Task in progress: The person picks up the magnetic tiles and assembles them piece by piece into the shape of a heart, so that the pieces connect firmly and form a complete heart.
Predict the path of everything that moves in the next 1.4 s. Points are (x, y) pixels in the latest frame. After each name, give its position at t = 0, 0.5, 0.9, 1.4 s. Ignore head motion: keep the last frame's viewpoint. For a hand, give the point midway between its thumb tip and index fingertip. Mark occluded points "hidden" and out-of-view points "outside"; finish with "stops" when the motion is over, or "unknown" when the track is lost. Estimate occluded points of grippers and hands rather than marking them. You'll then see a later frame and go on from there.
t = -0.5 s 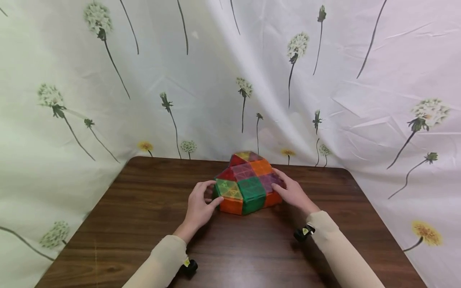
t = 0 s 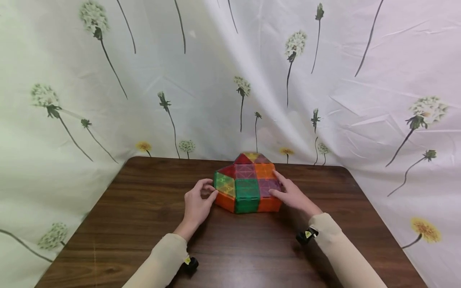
left hand: (206, 186) (207, 185) (216, 183) (215, 181)
right hand: (263, 180) (260, 187) (255, 197) (259, 187)

